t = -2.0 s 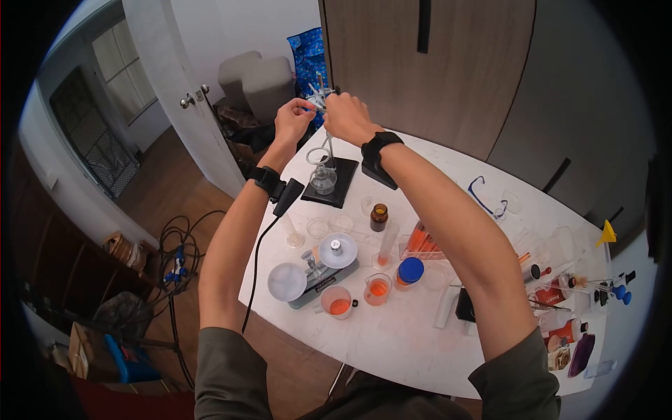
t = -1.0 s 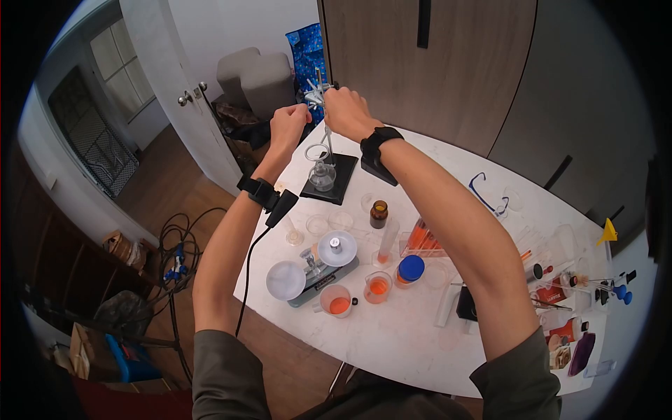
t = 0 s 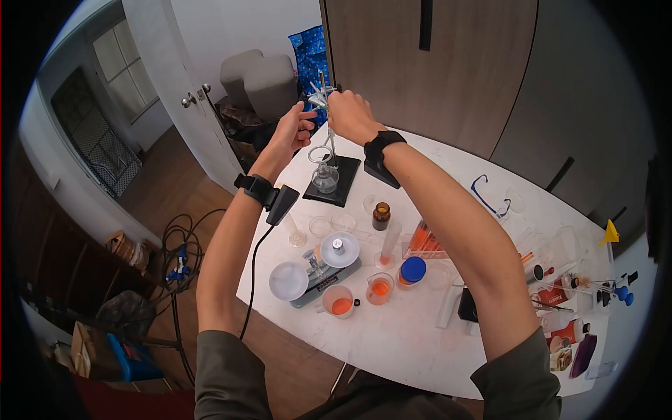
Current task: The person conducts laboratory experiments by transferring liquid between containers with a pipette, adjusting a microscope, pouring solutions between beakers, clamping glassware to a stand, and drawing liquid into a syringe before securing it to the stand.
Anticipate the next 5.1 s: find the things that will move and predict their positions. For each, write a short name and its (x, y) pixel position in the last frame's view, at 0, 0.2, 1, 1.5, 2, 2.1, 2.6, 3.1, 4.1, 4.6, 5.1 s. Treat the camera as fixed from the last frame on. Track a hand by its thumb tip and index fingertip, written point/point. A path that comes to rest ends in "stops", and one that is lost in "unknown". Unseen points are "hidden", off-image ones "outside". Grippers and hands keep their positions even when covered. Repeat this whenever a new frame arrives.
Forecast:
left hand: (301, 104)/(312, 112) (295, 101)/(314, 107) (303, 106)/(313, 105) (302, 107)/(309, 108) (301, 101)/(314, 107) (299, 103)/(314, 108) (307, 108)/(322, 119) (311, 110)/(313, 126) (312, 105)/(309, 100) (303, 104)/(318, 114) (306, 100)/(316, 105)

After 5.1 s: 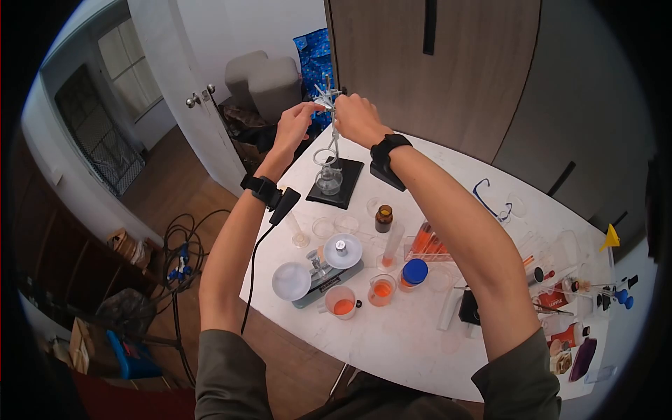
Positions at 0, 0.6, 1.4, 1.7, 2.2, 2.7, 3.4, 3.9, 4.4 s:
left hand: (311, 103)/(321, 108) (320, 112)/(316, 108) (318, 107)/(314, 115) (316, 107)/(317, 117) (318, 106)/(318, 116) (317, 108)/(317, 116) (340, 114)/(337, 104) (326, 111)/(331, 107) (319, 110)/(328, 106)
right hand: (337, 124)/(341, 114) (340, 120)/(343, 115) (384, 100)/(378, 98) (404, 79)/(399, 79) (428, 67)/(433, 67) (493, 76)/(506, 75) (580, 217)/(577, 205) (598, 268)/(596, 261) (590, 298)/(592, 291)

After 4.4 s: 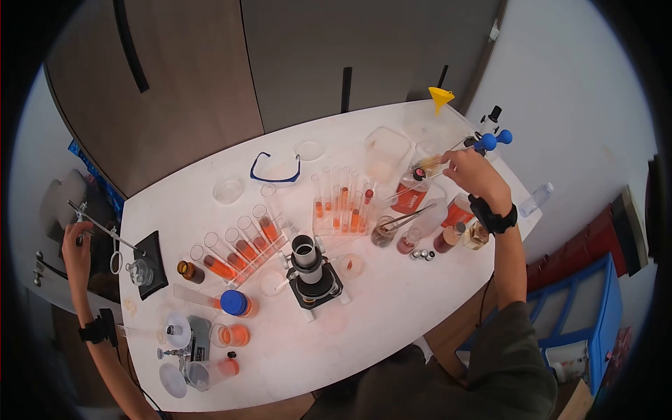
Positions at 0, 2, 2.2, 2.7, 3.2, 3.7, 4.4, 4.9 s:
long thin glass pipette: (425, 176) (34, 204) (41, 210) (54, 214) (70, 221) (96, 233) stops

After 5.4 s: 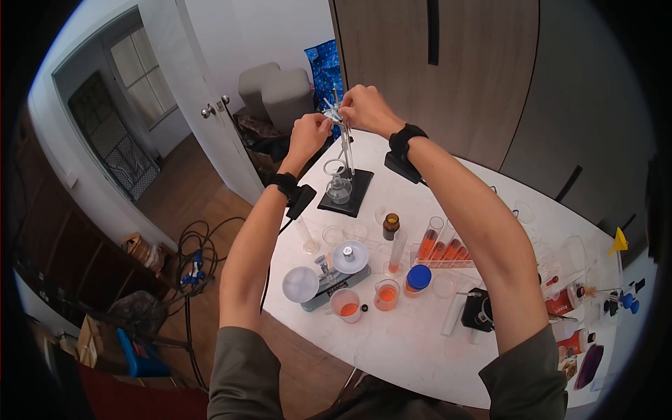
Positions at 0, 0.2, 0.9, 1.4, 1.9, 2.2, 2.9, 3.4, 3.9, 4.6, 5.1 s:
left hand: (331, 122)/(327, 125) (328, 119)/(333, 133) (329, 122)/(329, 127) (329, 127)/(323, 126) (333, 116)/(338, 134) (332, 119)/(334, 128) (335, 125)/(331, 118) (334, 118)/(335, 127) (336, 121)/(336, 126) (338, 147)/(326, 138) (338, 169)/(327, 158)
right hand: (339, 112)/(344, 112) (340, 112)/(344, 112) (338, 115)/(340, 111) (338, 113)/(340, 111) (344, 112)/(346, 110) (345, 113)/(348, 110) (347, 112)/(349, 110) (345, 108)/(348, 106) (344, 110)/(346, 108) (340, 107)/(342, 108) (343, 99)/(348, 101)

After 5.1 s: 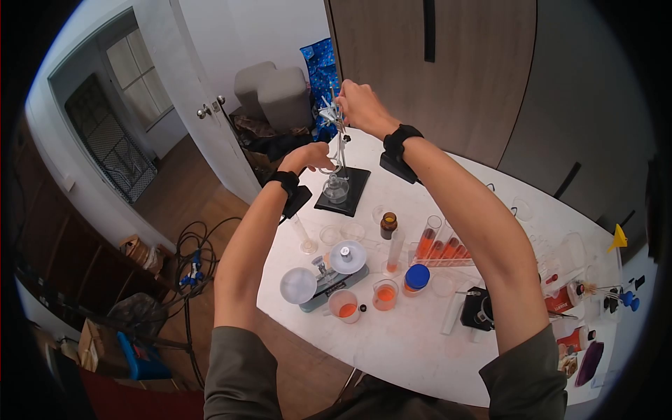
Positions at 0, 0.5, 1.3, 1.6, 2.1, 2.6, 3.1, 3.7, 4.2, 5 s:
metal support ring: (331, 166) (345, 167) stops
left hand: (335, 168)/(323, 157) (338, 163)/(335, 167) (327, 124)/(320, 122) (328, 125)/(323, 116) (330, 121)/(325, 127) (326, 121)/(325, 125) (329, 126)/(321, 120) (328, 125)/(322, 119) (327, 117)/(328, 126) (329, 124)/(322, 118)
right hand: (338, 97)/(344, 99) (335, 106)/(344, 108) (335, 111)/(338, 109) stops

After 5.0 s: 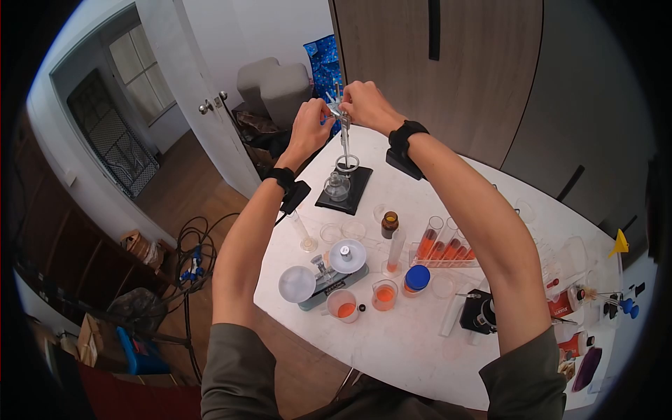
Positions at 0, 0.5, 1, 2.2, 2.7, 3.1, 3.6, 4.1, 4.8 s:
left hand: (331, 121)/(324, 115) (328, 120)/(329, 114) (329, 115)/(328, 124) (331, 115)/(325, 131) (331, 114)/(326, 124) (330, 117)/(328, 124) (329, 117)/(326, 123) stops

